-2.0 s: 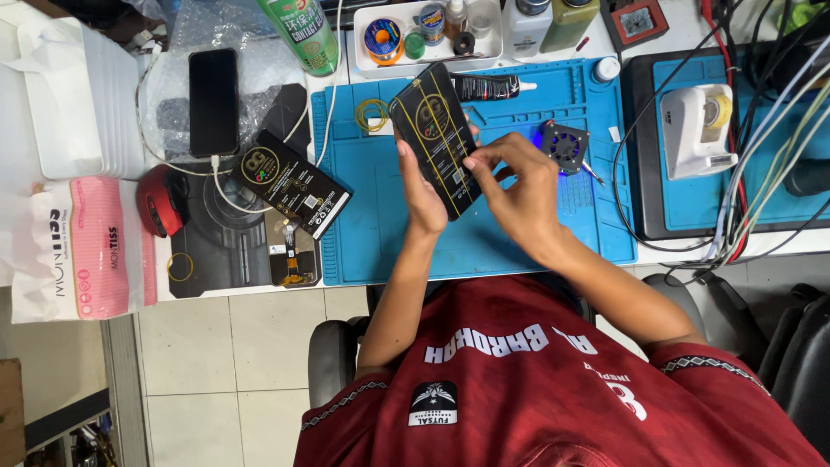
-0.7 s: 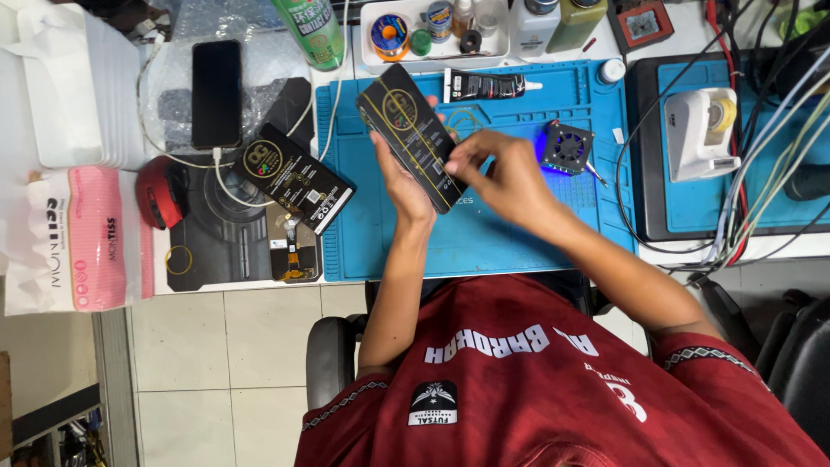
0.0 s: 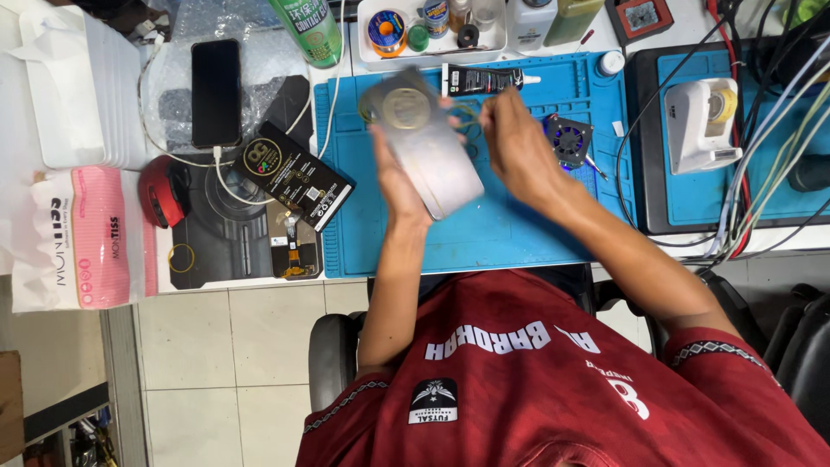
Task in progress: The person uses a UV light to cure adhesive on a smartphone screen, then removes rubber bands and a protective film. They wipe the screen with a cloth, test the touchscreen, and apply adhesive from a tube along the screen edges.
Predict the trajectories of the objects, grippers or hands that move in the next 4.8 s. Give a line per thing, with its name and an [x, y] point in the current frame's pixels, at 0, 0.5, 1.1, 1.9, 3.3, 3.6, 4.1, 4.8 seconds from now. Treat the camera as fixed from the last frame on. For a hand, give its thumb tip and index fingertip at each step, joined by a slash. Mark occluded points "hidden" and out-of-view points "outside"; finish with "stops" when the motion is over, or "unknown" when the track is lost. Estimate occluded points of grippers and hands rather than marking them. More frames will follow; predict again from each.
smartphone with black screen: [420, 143] [424, 149] [397, 136] [421, 136] [529, 110] [521, 131] [515, 117] [503, 128]
clear printed protective film: [420, 143] [424, 149] [397, 136] [421, 136] [533, 110] [524, 131] [515, 117] [503, 128]
yellow rubber band: [407, 153] [411, 155] [389, 153] [388, 153] [474, 141] [474, 141] hidden hidden
left hand: [371, 128]/[425, 96] [380, 132]/[416, 97] [354, 153]/[371, 101] [374, 138]/[400, 95] [493, 109]/[489, 79] [499, 119]/[509, 90] [472, 106]/[476, 71] [462, 108]/[462, 84]
right hand: [488, 125]/[490, 115] [475, 102]/[472, 98] [446, 183]/[446, 177] [446, 170]/[455, 143] [586, 86]/[525, 100] [569, 100]/[510, 116] [558, 101]/[487, 105] [544, 117]/[476, 124]

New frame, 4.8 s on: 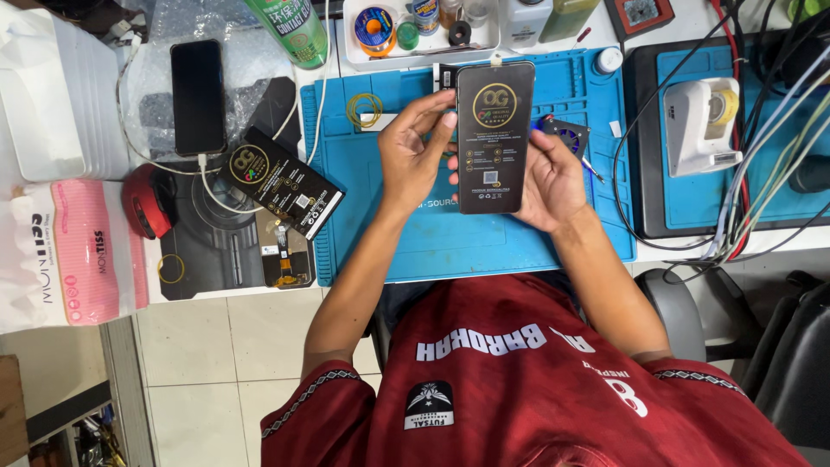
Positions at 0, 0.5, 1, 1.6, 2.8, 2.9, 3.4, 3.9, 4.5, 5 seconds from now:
smartphone with black screen: [494, 137] [494, 139] [489, 141] [473, 134] [473, 151] [473, 151] [472, 151] [473, 152] [464, 153] [452, 150]
clear printed protective film: [494, 137] [494, 139] [489, 142] [474, 136] [475, 154] [475, 154] [475, 155] [476, 156] [470, 167] [463, 221]
left hand: [451, 117]/[451, 93] [452, 119]/[452, 95] [438, 109]/[453, 96] [432, 114]/[489, 113] [437, 122]/[502, 127] [436, 121]/[502, 127] [436, 124]/[501, 129] [433, 123]/[500, 129] [425, 120]/[487, 117] [403, 115]/[483, 99]
right hand: [536, 127]/[467, 133] [536, 127]/[465, 134] [533, 131]/[463, 137] [532, 120]/[509, 95] [480, 79]/[484, 66] [479, 80]/[485, 65] [479, 81]/[484, 67] [479, 80]/[481, 65] [482, 117]/[488, 110] [499, 265]/[495, 258]

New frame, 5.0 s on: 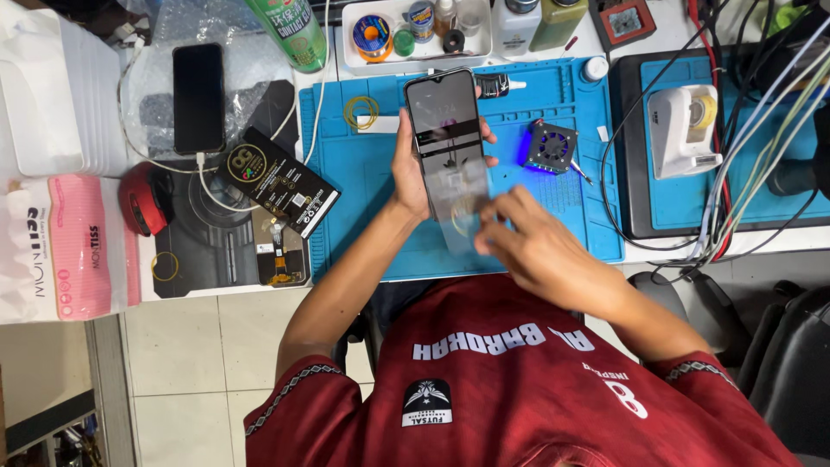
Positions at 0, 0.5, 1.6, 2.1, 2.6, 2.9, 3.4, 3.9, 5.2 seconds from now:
smartphone with black screen: [446, 143] [446, 147] [456, 151] [461, 151] [459, 151] [457, 152] [457, 150] [466, 149] [465, 183]
clear printed protective film: [458, 205] [520, 321] hidden hidden [328, 61] [370, 116] stops
left hand: [399, 108]/[475, 93] [396, 109]/[477, 93] [410, 113]/[486, 108] [414, 112]/[493, 103] [413, 111]/[494, 103] [411, 111]/[493, 102] [410, 110]/[487, 100] [422, 110]/[492, 102] [438, 216]/[402, 155]
right hand: [493, 252]/[489, 244] [599, 349]/[600, 348] unknown

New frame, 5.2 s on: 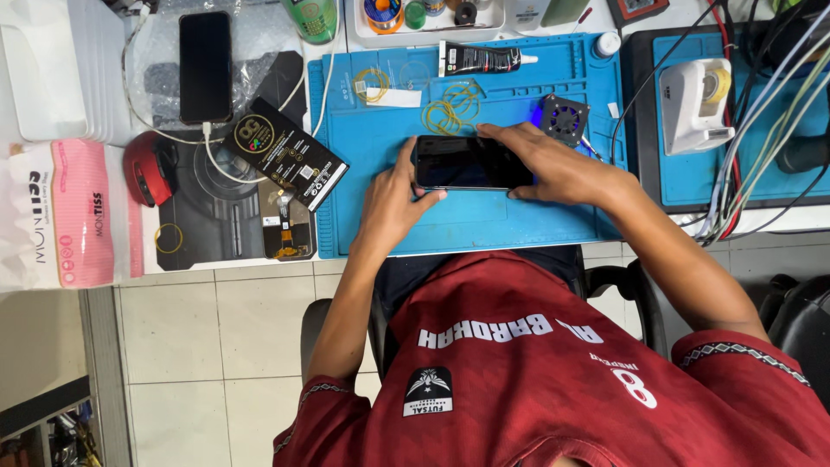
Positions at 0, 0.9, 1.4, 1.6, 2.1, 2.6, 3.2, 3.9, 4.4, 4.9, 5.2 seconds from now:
left hand: [444, 196]/[409, 132] [435, 196]/[410, 141] [432, 192]/[429, 188] [433, 192]/[428, 190] [358, 219]/[341, 190] [557, 214]/[594, 180] [567, 239]/[607, 190] [557, 236]/[574, 195] [569, 236]/[599, 200] [576, 223]/[581, 194] [452, 146]/[428, 127]
right hand: [513, 200]/[480, 127] [514, 203]/[479, 132] [513, 203]/[481, 131] [512, 203]/[481, 132] [490, 188]/[473, 131] [399, 130]/[380, 105] [392, 171]/[371, 144] [413, 185]/[391, 169] [419, 180]/[403, 163] [432, 181]/[405, 158] [481, 166]/[476, 122]

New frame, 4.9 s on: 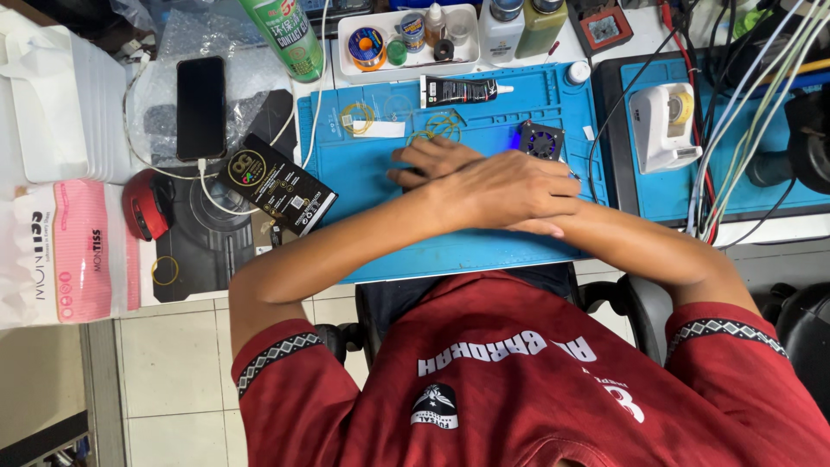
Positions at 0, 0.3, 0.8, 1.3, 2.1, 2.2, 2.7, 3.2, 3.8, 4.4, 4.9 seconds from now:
smartphone with black screen: [456, 188] [456, 188] [460, 179] [446, 127] [494, 83] [496, 81] [492, 74] [498, 73] [502, 79] [500, 80] [490, 75]
black adhesive tube with white cap: [462, 91] [462, 91] [462, 91] [462, 91] [509, 63] [514, 59] [540, 44] [569, 47] [559, 64] [559, 67] [555, 84]
left hand: [558, 234]/[561, 207] [437, 167]/[414, 151] [417, 216]/[406, 140] [424, 169]/[419, 65] [430, 39]/[541, 46] [428, 38]/[541, 45] [420, 36]/[525, 51] [437, 34]/[530, 54] [441, 38]/[537, 54] [453, 41]/[533, 50] [443, 41]/[527, 60]
right hand: [421, 201]/[394, 181] [466, 185]/[458, 145] [496, 209]/[482, 149] [468, 194]/[516, 100] [507, 93]/[506, 83] [508, 95]/[504, 83] [547, 33]/[551, 18] outside [566, 16]/[570, 19] [562, 23]/[570, 25] [554, 31]/[557, 29]

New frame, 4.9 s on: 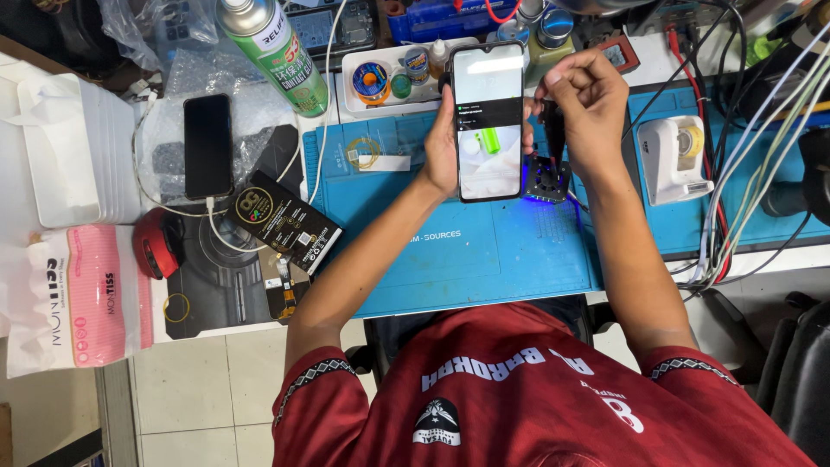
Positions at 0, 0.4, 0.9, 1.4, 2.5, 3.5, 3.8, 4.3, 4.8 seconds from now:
smartphone with black screen: [489, 122] [492, 123] [492, 125] [501, 131] stops
left hand: [444, 85]/[527, 103] [446, 86]/[528, 99] [449, 88]/[529, 100] [460, 96]/[525, 102] [463, 104]/[518, 103] [469, 110]/[510, 94] [470, 109]/[513, 95] stops
right hand: [552, 73]/[556, 71] [551, 74]/[551, 69] [553, 69]/[545, 66] [524, 111]/[543, 54] [505, 120]/[536, 54] [495, 129]/[541, 57] stops

